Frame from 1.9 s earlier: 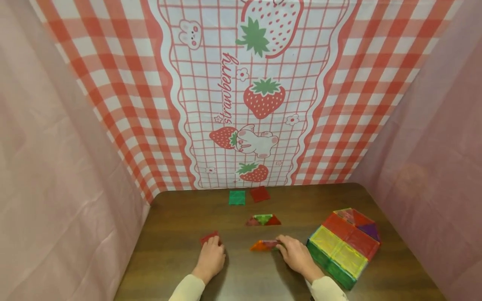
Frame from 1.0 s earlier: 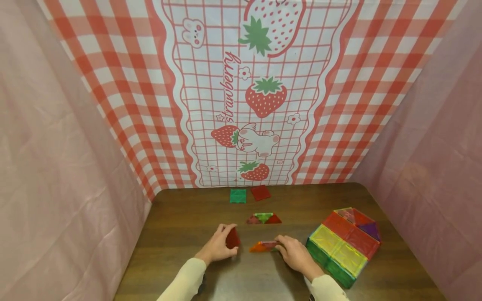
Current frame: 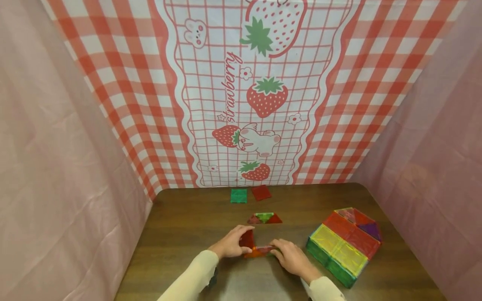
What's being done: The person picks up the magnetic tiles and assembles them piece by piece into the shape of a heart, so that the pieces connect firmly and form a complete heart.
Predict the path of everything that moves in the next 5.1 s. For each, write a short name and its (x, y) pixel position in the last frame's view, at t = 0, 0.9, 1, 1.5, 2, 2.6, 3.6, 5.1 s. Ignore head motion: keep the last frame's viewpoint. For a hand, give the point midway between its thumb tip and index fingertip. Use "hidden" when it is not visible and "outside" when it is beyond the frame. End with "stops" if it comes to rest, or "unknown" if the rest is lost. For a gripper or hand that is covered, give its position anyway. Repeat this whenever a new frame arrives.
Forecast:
pink, green and red tile trapezoid: (264, 218) (264, 217) (264, 218) (263, 218) (264, 222) (262, 228) stops
red square magnetic tile: (261, 193) (261, 193) (261, 193) (261, 193) (261, 193) (261, 193) (260, 192) (280, 214)
right hand: (273, 248) (279, 220) (277, 215) (272, 216) (273, 222) (269, 226) (270, 201) (291, 222)

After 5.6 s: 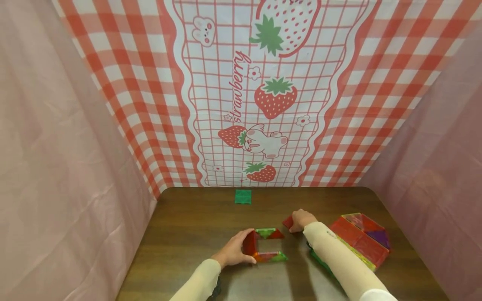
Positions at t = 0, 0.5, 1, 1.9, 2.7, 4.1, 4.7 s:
red square magnetic tile: (249, 243) (250, 243) (249, 243) (248, 244) (246, 243) (212, 243) (211, 244)
red square magnetic tile: (289, 222) (286, 227) (283, 218) (264, 245) (260, 246) (235, 247) (235, 247)
green square magnetic tile: (243, 196) (243, 196) (243, 196) (243, 196) (243, 196) (242, 196) (256, 206)
left hand: (260, 243) (259, 244) (259, 243) (260, 243) (261, 240) (226, 239) (227, 239)
right hand: (297, 227) (295, 231) (288, 219) (268, 242) (263, 243) (248, 204) (263, 217)

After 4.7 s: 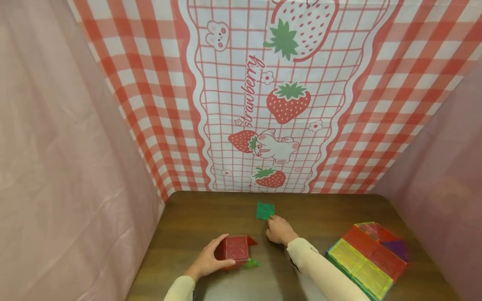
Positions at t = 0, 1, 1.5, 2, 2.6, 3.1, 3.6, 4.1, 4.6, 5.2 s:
red square magnetic tile: (220, 250) (231, 250) (233, 249) (238, 247) (244, 247) (245, 246) (246, 246) hidden hidden hidden
orange, pink and green tile trapezoid: (241, 264) (241, 264) (241, 264) (241, 264) (241, 264) (241, 264) (241, 264) hidden hidden (278, 274)
red square magnetic tile: (236, 247) (236, 247) (236, 247) (236, 247) (236, 247) (236, 247) (236, 247) (282, 268) (282, 269) (283, 257)
green square magnetic tile: (265, 212) (281, 233) (282, 238) (286, 241) (282, 249) (280, 250) (281, 251) (283, 256) (283, 258) (284, 245)
large multicolored magnetic tile assembly: (368, 259) (368, 259) (368, 259) (368, 259) (368, 259) (368, 259) (368, 259) (368, 259) (365, 259) (349, 258)
left hand: (236, 245) (246, 247) (248, 245) (253, 244) (259, 244) (260, 243) (262, 243) (281, 251) (287, 254) (284, 241)
right hand: (272, 223) (286, 231) (284, 234) (286, 238) (282, 245) (279, 247) (280, 247) (310, 215) (403, 237) (378, 231)

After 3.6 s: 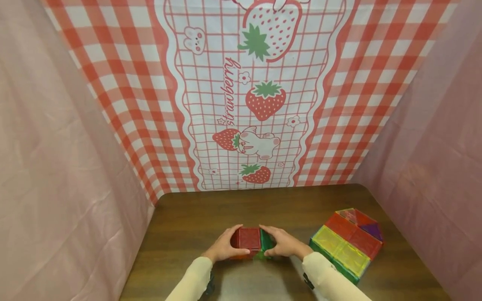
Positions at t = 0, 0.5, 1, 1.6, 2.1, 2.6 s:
red square magnetic tile: (235, 239) hidden hidden hidden (250, 253) hidden
orange, pink and green tile trapezoid: (252, 256) hidden hidden (255, 251) (259, 236) hidden
red square magnetic tile: (249, 238) (256, 242) (258, 243) (256, 234) hidden hidden
large multicolored magnetic tile assembly: (347, 242) (347, 242) (346, 244) (332, 244) (308, 244) hidden
left hand: (250, 236) (267, 241) (273, 244) (270, 231) (260, 220) unknown
right hand: (266, 238) (292, 206) (378, 220) (356, 217) (329, 216) unknown

